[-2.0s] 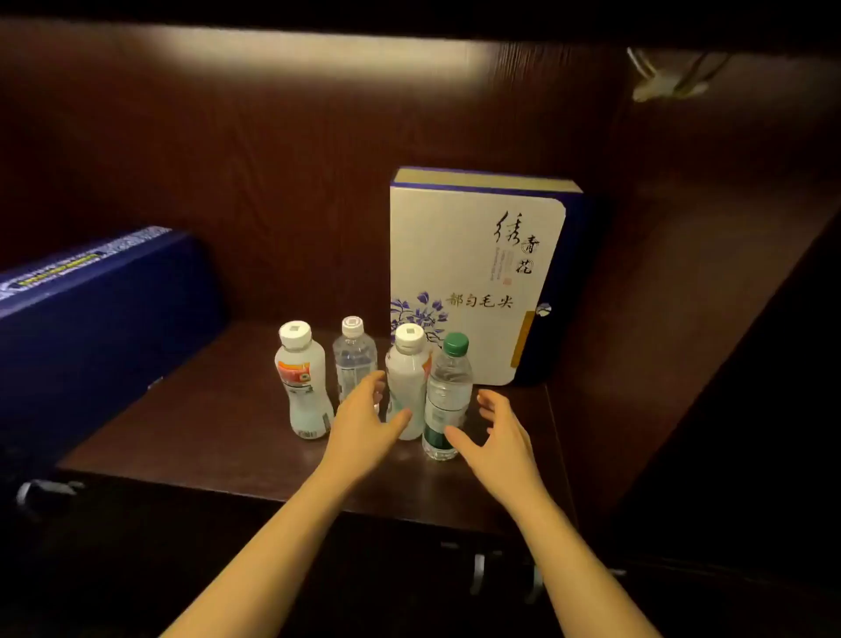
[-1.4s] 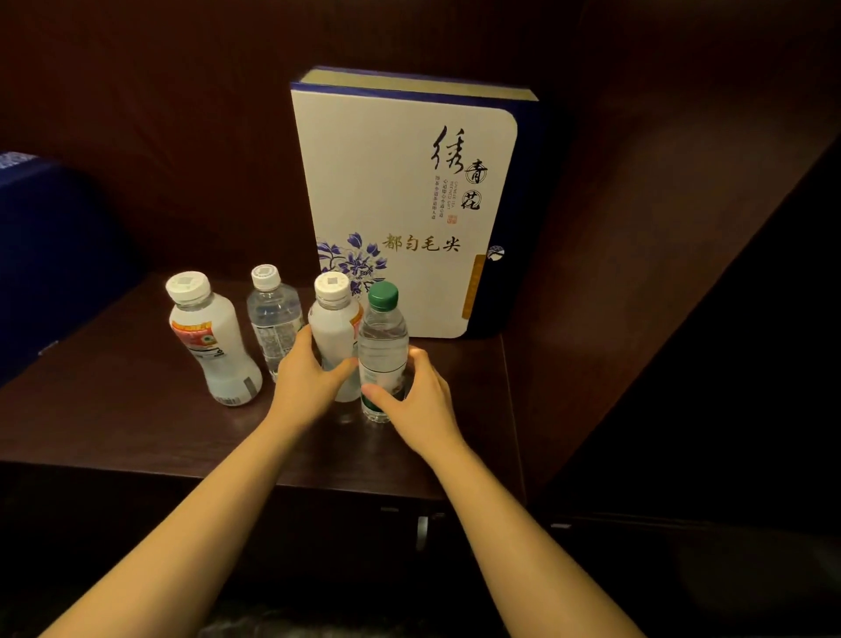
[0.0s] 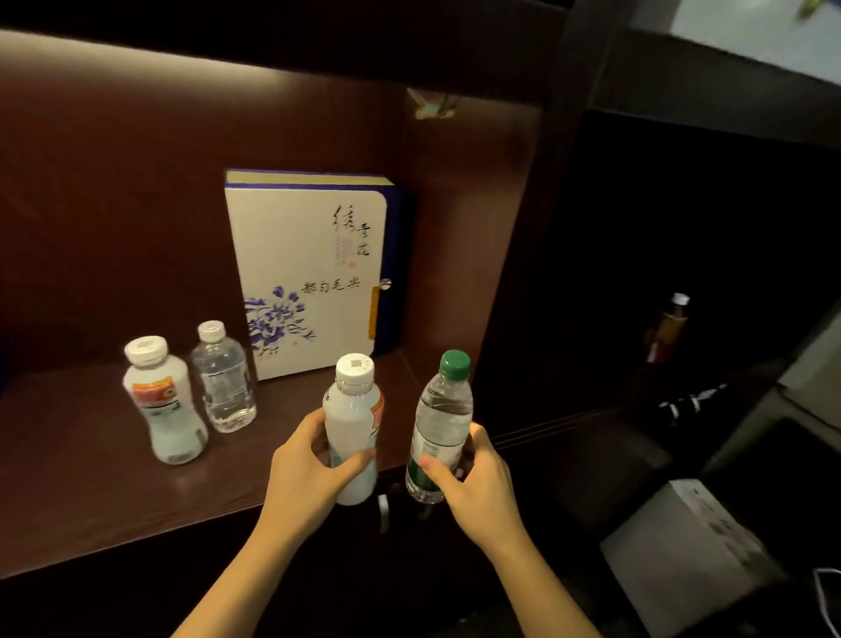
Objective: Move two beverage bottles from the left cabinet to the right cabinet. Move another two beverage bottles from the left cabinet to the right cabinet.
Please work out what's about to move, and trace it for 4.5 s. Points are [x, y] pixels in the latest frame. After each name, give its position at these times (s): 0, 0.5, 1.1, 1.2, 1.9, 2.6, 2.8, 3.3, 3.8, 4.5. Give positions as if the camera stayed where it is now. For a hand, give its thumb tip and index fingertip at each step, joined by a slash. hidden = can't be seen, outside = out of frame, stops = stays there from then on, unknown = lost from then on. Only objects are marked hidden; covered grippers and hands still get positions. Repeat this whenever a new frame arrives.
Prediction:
white drink bottle with orange label: [352, 428] [533, 433] [645, 376] [640, 365] [607, 331] [591, 332] stops
green-capped water bottle: [440, 426] [655, 450] [747, 399] [736, 389] [664, 336] [629, 325] stops
left hand: [371, 456]/[346, 406] [555, 462]/[527, 414] [669, 401]/[630, 363] [664, 388]/[628, 355] [626, 345]/[596, 327] [609, 343]/[581, 328] [611, 345]/[580, 329] [626, 346]/[571, 327] [620, 362]/[586, 344] [421, 525]/[387, 500]
right hand: [422, 461]/[441, 426] [631, 477]/[655, 445] [731, 418]/[743, 399] [721, 405]/[733, 388] [659, 351]/[663, 338] [630, 341]/[631, 324] [630, 342]/[631, 325] [665, 340]/[666, 320] [670, 360]/[664, 332] [506, 465]/[490, 426]

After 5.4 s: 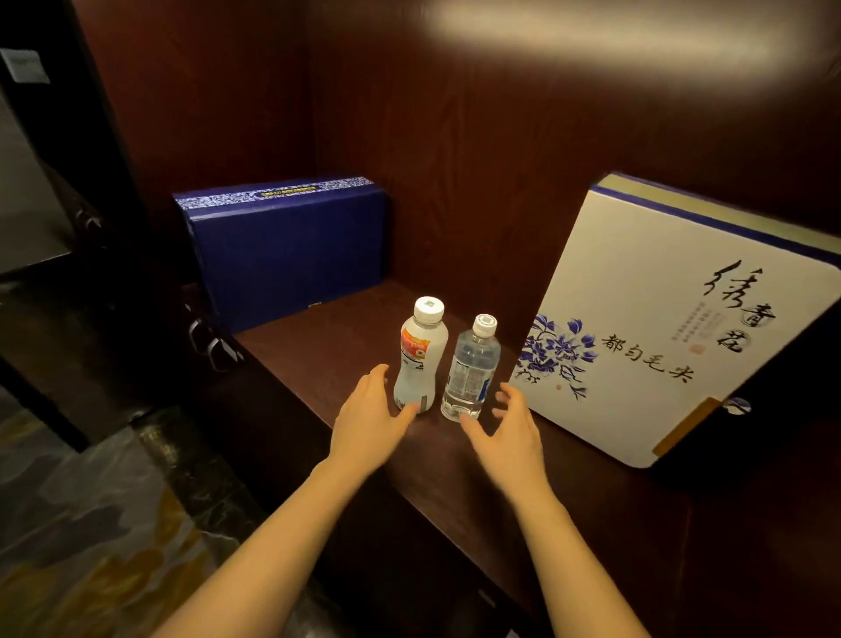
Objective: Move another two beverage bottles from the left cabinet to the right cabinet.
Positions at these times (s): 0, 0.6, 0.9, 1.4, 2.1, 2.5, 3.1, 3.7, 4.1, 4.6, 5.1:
white drink bottle with orange label: [420, 355] [421, 355] [421, 366] [410, 405] outside outside outside outside outside outside outside
clear water bottle with white cap: [470, 370] [473, 367] [475, 379] [498, 437] outside hidden hidden outside outside outside outside
left hand: [419, 402]/[383, 361] [439, 373]/[412, 348] [437, 384]/[410, 359] [430, 439]/[404, 395] outside unknown
right hand: [460, 413]/[501, 380] [441, 377]/[481, 360] [445, 389]/[483, 370] [457, 453]/[508, 416] outside unknown

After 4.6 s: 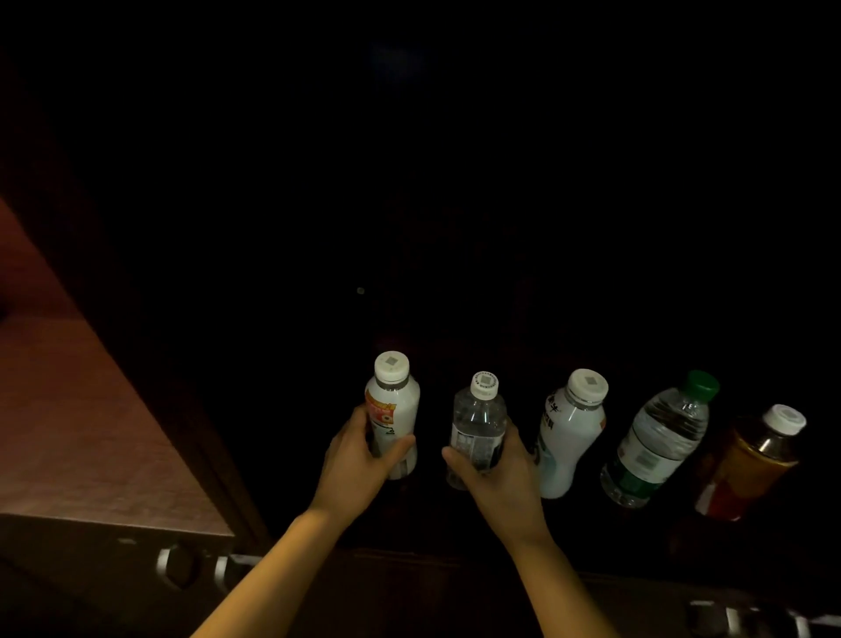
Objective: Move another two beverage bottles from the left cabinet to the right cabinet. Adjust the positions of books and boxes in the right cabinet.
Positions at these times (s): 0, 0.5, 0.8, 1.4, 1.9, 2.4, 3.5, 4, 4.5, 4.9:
white book-shaped box with blue flowers: [118, 266] [118, 266] [118, 266] [118, 266] [118, 266] [118, 266] [160, 258] [133, 273] [90, 302] [55, 327]
left hand: [413, 438]/[387, 401] [370, 470]/[361, 440] [245, 528]/[249, 511] outside outside [34, 354]/[24, 338] [75, 264]/[118, 278] [35, 276]/[94, 293] outside/[47, 316] outside/[18, 342]
right hand: [444, 451]/[483, 407] [484, 482]/[504, 459] [406, 510]/[416, 497] outside outside [137, 351]/[183, 325] [224, 288]/[279, 292] [211, 310]/[260, 314] [181, 345]/[239, 343] [153, 371]/[220, 367]

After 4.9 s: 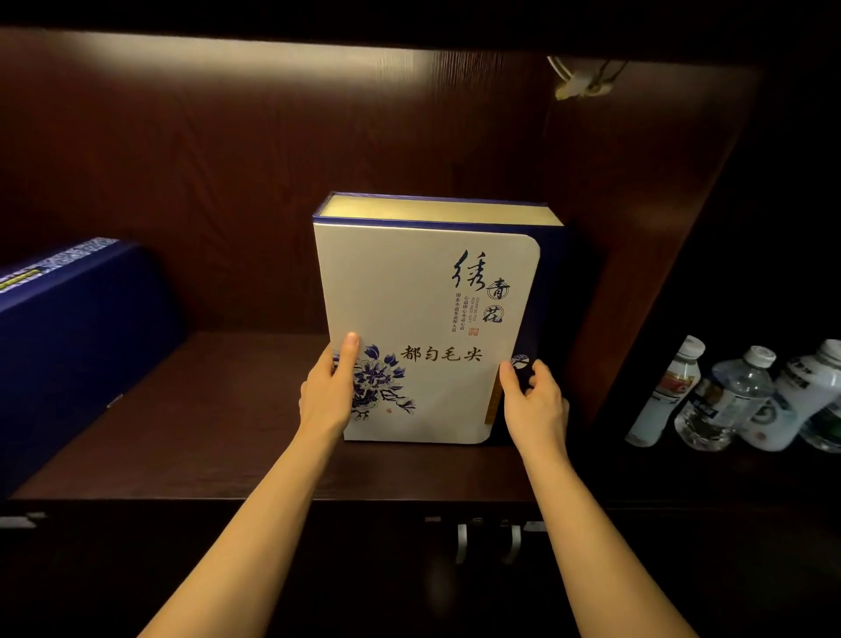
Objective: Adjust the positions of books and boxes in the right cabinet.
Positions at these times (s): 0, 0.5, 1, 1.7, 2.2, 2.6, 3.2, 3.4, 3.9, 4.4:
white book-shaped box with blue flowers: [430, 326] [433, 336] [437, 336] stops
blue gift box with patterned stripe: [76, 349] [76, 349] [76, 349] [76, 349] [76, 349] [76, 349] [76, 349] [79, 376] [70, 391] [113, 383]
left hand: [350, 331]/[355, 345] [348, 342]/[340, 344] [354, 361]/[331, 354] [244, 437]/[238, 415] [4, 528]/[11, 508] outside outside outside outside outside
right hand: [507, 360]/[532, 356] [509, 370]/[532, 368] [498, 384]/[543, 363] [452, 423]/[478, 382] [254, 455]/[250, 429] [124, 415]/[132, 383] [38, 306]/[84, 276] [9, 291]/[77, 274] [7, 299]/[64, 275] [42, 299]/[29, 283]

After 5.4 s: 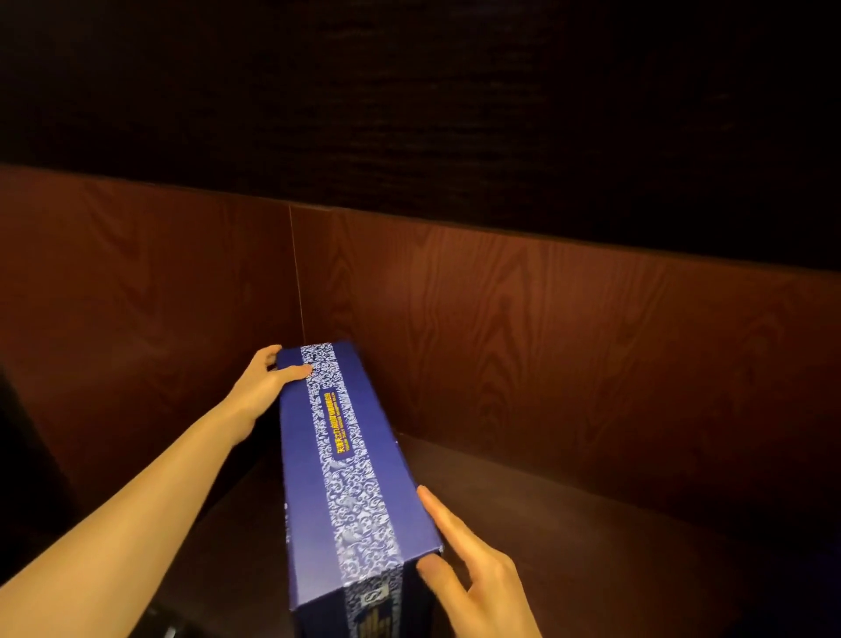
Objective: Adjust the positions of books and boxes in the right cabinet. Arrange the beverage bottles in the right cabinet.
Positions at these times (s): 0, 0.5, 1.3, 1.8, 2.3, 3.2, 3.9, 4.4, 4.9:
blue gift box with patterned stripe: [352, 500] [364, 509] [369, 504] [366, 503] [367, 503] [361, 535] [361, 535] hidden hidden
left hand: [312, 367]/[282, 347] [295, 380]/[256, 364] [266, 419]/[218, 406] [264, 424]/[211, 411] [264, 426]/[199, 406] outside/[264, 585] outside unknown
right hand: [417, 555]/[420, 489] [480, 508]/[459, 487] [506, 444]/[487, 436] [505, 436]/[485, 432] [513, 437]/[500, 437] outside unknown

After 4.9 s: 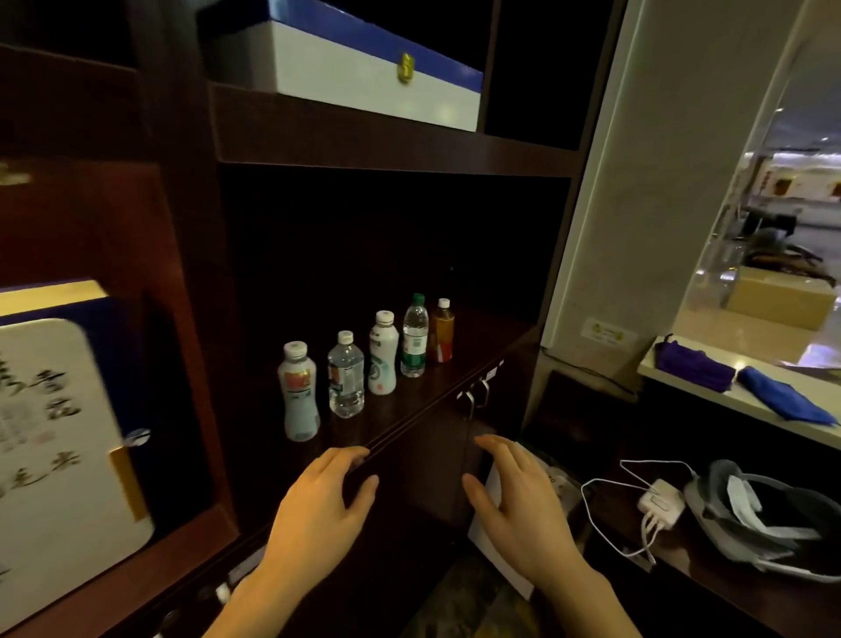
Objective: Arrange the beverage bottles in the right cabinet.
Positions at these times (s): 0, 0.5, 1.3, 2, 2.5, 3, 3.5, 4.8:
left hand: [378, 476]/[370, 446] [435, 395]/[426, 376] [433, 366]/[401, 350] [431, 355]/[400, 352] [426, 358]/[399, 349] [422, 361]/[401, 349] [424, 363]/[401, 347] [378, 387]/[346, 387]
right hand: [465, 475]/[474, 436] [486, 395]/[489, 374] [460, 360]/[467, 341] [433, 347]/[446, 333] [440, 350]/[443, 332] [448, 350]/[444, 330] [451, 347]/[442, 328] [409, 369]/[400, 344]

